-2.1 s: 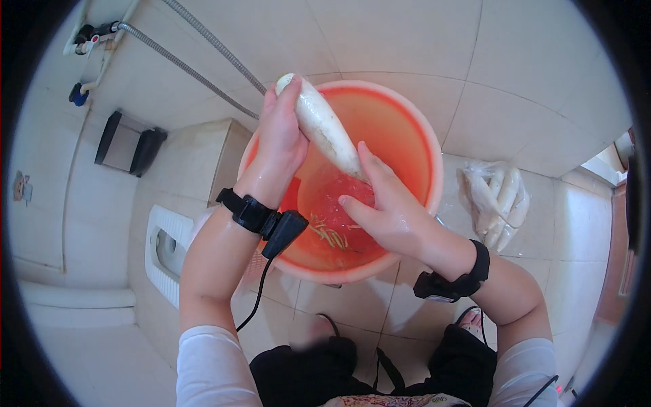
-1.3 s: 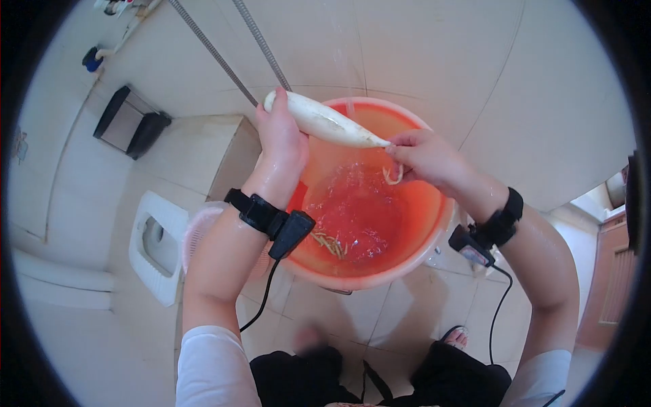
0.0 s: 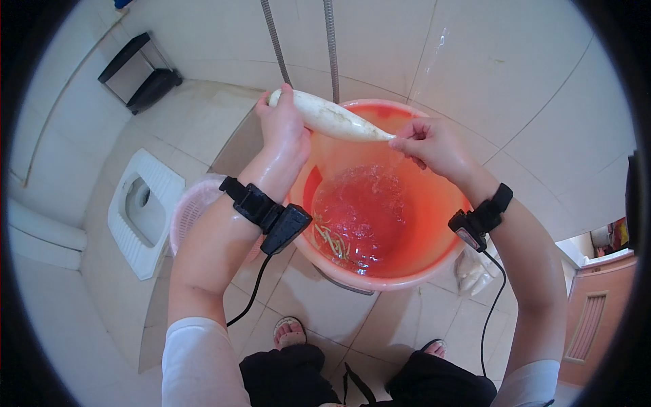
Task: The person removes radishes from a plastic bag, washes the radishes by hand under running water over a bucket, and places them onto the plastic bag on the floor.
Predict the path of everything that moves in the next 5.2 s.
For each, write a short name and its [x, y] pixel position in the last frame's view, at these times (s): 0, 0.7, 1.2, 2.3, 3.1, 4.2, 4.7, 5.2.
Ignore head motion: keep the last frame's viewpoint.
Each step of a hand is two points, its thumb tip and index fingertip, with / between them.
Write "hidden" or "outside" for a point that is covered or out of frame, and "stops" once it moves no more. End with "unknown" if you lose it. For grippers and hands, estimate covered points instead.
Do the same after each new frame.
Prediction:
white radish with brown marks: [332, 118] [338, 116] [341, 112] [415, 163] [525, 231] [505, 243] [498, 231] [484, 241]
left hand: [286, 84]/[271, 90] [294, 83]/[278, 90] [297, 82]/[280, 87] [416, 112]/[386, 84] unknown
right hand: [395, 141]/[403, 152] [402, 141]/[409, 143] [409, 132]/[414, 134] [424, 238]/[431, 200] [527, 235]/[527, 225] [506, 245]/[518, 232] [504, 225]/[511, 220] [491, 231]/[496, 232]

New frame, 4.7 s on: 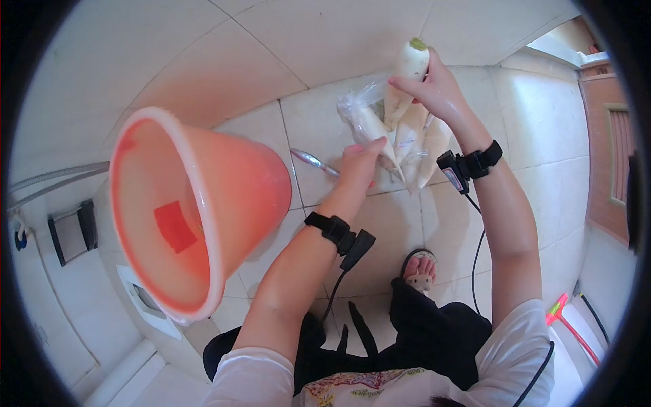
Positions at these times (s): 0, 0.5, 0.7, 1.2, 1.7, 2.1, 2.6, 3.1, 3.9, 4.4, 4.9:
white radish with brown marks: [404, 83] [398, 104] [397, 104] [385, 107] [386, 105] [383, 104] [392, 132] [401, 139] [401, 145] stops
white radish with long root: [370, 127] [367, 133] [366, 133] [365, 132] [376, 146] [376, 146] [376, 146] [376, 146] [376, 146] [386, 170] [379, 165]
clear plastic bag: [395, 132] [395, 132] [395, 132] [395, 132] [399, 135] [402, 133] [407, 138] [416, 145] [410, 157] [404, 154] [404, 154]
left hand: [380, 137]/[373, 151] [383, 154]/[380, 163] [381, 155]/[379, 163] [380, 151]/[375, 159] [371, 100]/[366, 85] [371, 104]/[369, 93] [368, 104]/[362, 99] [381, 126]/[373, 127] [380, 173]/[362, 173] [394, 187]/[397, 193] [391, 180]/[399, 185]
right hand: [390, 78]/[409, 58] [382, 96]/[404, 84] [382, 97]/[406, 87] [375, 98]/[398, 64] [380, 87]/[398, 75] [374, 98]/[392, 59] [394, 148]/[392, 103] [396, 146]/[409, 111] [447, 154]/[451, 146] [419, 215]/[432, 224] [418, 194]/[422, 201]

